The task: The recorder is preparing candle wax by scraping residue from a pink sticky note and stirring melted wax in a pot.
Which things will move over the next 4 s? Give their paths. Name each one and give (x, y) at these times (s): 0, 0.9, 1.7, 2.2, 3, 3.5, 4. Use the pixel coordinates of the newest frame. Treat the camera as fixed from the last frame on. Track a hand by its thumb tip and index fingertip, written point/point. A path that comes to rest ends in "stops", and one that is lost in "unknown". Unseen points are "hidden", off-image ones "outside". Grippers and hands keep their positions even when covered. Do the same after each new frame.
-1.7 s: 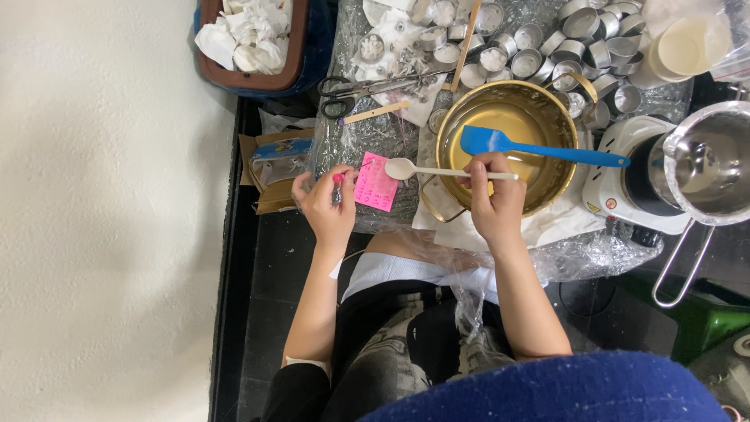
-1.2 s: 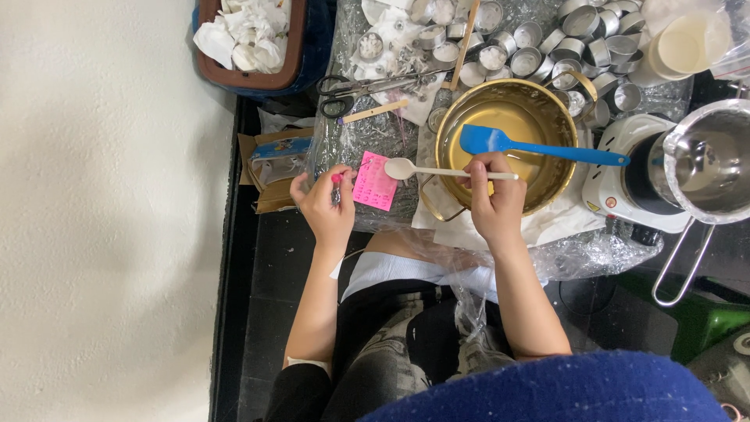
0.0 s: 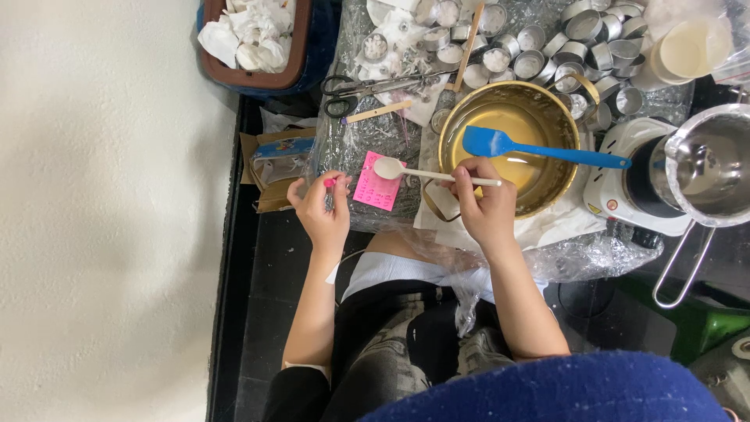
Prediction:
small pink-handled pick tool: (332, 183) (341, 176) (329, 177) (335, 178) (343, 178) (337, 178) (346, 176)

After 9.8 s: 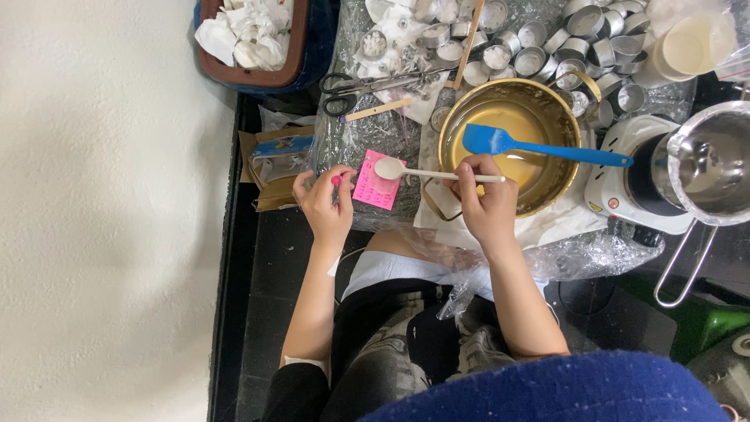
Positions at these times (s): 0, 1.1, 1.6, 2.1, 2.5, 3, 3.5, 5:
white plastic spoon: (431, 173) (440, 174) (430, 181) (425, 175) (436, 175) (552, 187) (521, 186) (419, 177)
small pink-handled pick tool: (339, 181) (340, 183) (328, 197) (326, 201) (329, 200) stops
left hand: (347, 173)/(349, 171) (349, 177)/(351, 175) (338, 191)/(340, 192) (335, 193)/(338, 193) (340, 192)/(341, 192) stops
right hand: (463, 163)/(459, 171) (472, 163)/(467, 172) (461, 171)/(457, 177) (455, 166)/(451, 172) (464, 167)/(461, 173) (610, 183)/(586, 190) (589, 180)/(567, 186) (445, 167)/(445, 173)

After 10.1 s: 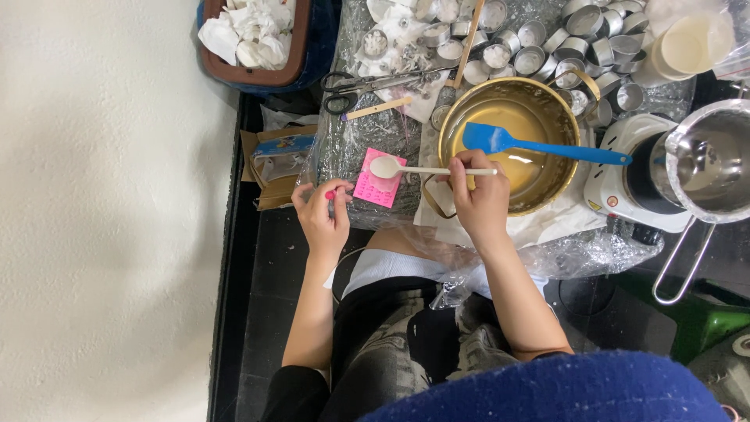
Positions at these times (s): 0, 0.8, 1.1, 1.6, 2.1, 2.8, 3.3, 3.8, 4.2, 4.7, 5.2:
white plastic spoon: (427, 170) (426, 167) (433, 170) (436, 170) (435, 171) (434, 170) (434, 171) (435, 181) (421, 195) (409, 198) (469, 188)
small pink-handled pick tool: (332, 195) (336, 195) (333, 195) (339, 188) (343, 193) (341, 199) (344, 197) (340, 215) (339, 218) (340, 216) (339, 208)
left hand: (341, 188)/(344, 186) (344, 187)/(348, 188) (342, 187)/(346, 187) (348, 181)/(351, 181) (350, 185)/(352, 182) (348, 189)/(351, 187) (351, 188)/(354, 185) (349, 205)/(352, 202) (347, 208)/(350, 204) (349, 206)/(353, 199) (352, 199)/(356, 195)
right hand: (452, 158)/(453, 166) (453, 156)/(453, 163) (462, 157)/(461, 163) (464, 157)/(462, 166) (465, 158)/(462, 167) (463, 157)/(461, 166) (463, 157)/(460, 167) (460, 181)/(463, 185) (435, 206)/(447, 207) (422, 216)/(430, 214) (509, 206)/(513, 209)

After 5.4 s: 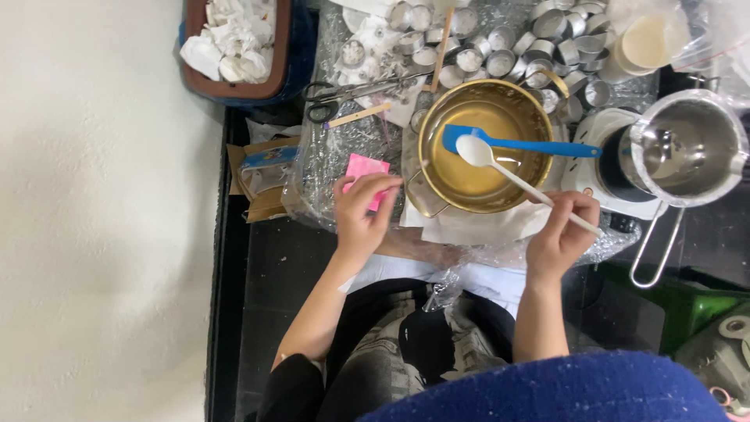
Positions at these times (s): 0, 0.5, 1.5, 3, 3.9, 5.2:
white plastic spoon: (521, 183) (506, 196) (506, 195) (407, 186) (398, 179) (414, 175)
small pink-handled pick tool: (379, 197) (418, 182) (410, 183) (303, 203) (314, 201) (313, 203)
left hand: (396, 191)/(397, 182) (429, 183)/(429, 178) (423, 182)/(422, 176) (312, 195)/(316, 189) (326, 193)/(327, 189) (324, 195)/(325, 191)
right hand: (568, 198)/(563, 202) (541, 203)/(535, 208) (530, 210)/(530, 212) (436, 178)/(438, 182) (418, 178)/(421, 178) (435, 164)/(440, 168)

